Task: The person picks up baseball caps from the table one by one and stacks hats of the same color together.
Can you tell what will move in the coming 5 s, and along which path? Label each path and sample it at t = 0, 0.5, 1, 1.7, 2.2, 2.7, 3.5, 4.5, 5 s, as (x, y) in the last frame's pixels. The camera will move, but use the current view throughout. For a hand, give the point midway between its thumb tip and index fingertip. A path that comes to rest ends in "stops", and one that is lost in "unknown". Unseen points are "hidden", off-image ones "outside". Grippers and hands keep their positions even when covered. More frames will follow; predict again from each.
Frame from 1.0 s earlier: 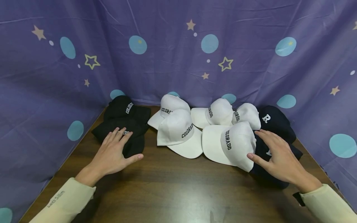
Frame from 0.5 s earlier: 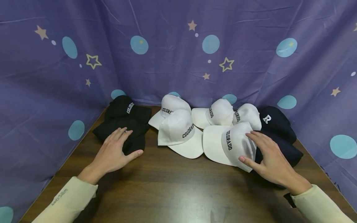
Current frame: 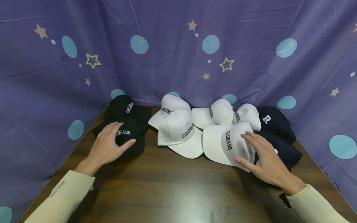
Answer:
black COLORADO cap: (125, 136) (125, 136) (125, 136) (125, 139) (125, 140) (124, 141) (126, 146) (130, 161) (140, 167)
left hand: (125, 132) (118, 126) (116, 122) (115, 123) (109, 121) (110, 125) (114, 125) (122, 137) (135, 142)
right hand: (235, 148) (234, 150) (231, 154) (227, 158) unknown

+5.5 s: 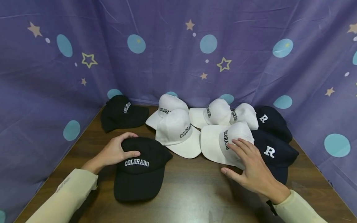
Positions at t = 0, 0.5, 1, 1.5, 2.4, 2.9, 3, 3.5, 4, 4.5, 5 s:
black COLORADO cap: (140, 167) (140, 167) (133, 177) stops
white COLORADO cap: (226, 144) (226, 144) (226, 144) (226, 144) (226, 144) (228, 146) (226, 147) (225, 153) (232, 149) (228, 149) (215, 158)
left hand: (135, 145) (135, 145) (137, 143) (144, 146) (157, 152) (161, 153) stops

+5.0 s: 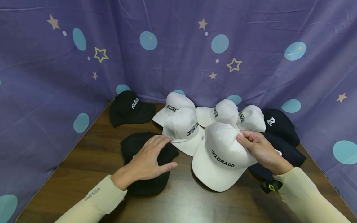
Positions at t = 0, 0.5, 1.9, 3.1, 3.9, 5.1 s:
white COLORADO cap: (223, 157) (215, 164) (210, 165) stops
right hand: (231, 138) (218, 139) (210, 137) (214, 134) (218, 133) (231, 141)

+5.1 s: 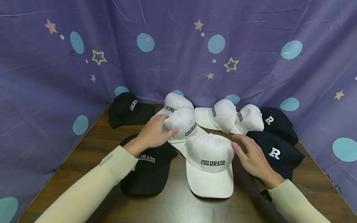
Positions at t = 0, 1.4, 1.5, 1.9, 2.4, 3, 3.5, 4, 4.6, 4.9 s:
white COLORADO cap: (184, 128) (184, 127) (184, 125) (184, 114) (188, 108) (201, 118) (209, 137) (214, 152) (212, 157) (212, 160)
left hand: (169, 123) (172, 115) (173, 112) (173, 102) (175, 96) (186, 101) (197, 115) (206, 129) (205, 134) (205, 135)
right hand: (229, 140) (233, 145) (233, 145) (234, 144) (237, 143) (242, 143) (244, 143) (245, 144) (244, 146) (243, 147)

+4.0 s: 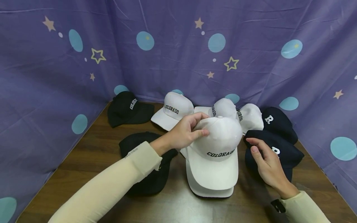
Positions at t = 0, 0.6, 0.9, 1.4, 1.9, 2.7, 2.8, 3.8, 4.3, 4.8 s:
white COLORADO cap: (215, 152) (213, 157) (213, 159) (208, 158) (206, 156) stops
left hand: (207, 128) (206, 134) (205, 134) (199, 133) (196, 130) (194, 127) (193, 127) (180, 132) unknown
right hand: (246, 143) (245, 145) (244, 146) (243, 147) (242, 148) (241, 147) (242, 147) (248, 144) (258, 139) (275, 132)

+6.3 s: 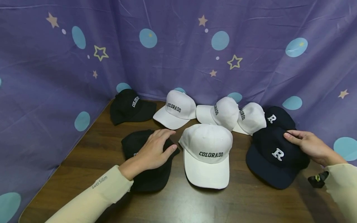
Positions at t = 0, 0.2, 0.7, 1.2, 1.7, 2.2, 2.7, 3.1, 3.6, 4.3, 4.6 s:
navy cap with letter R: (276, 157) (277, 157) (273, 163) (270, 165) (270, 169) stops
right hand: (278, 136) (279, 136) (272, 141) (266, 140) (263, 142) (264, 137) (261, 136) (254, 139) (248, 143) (241, 148) (240, 149)

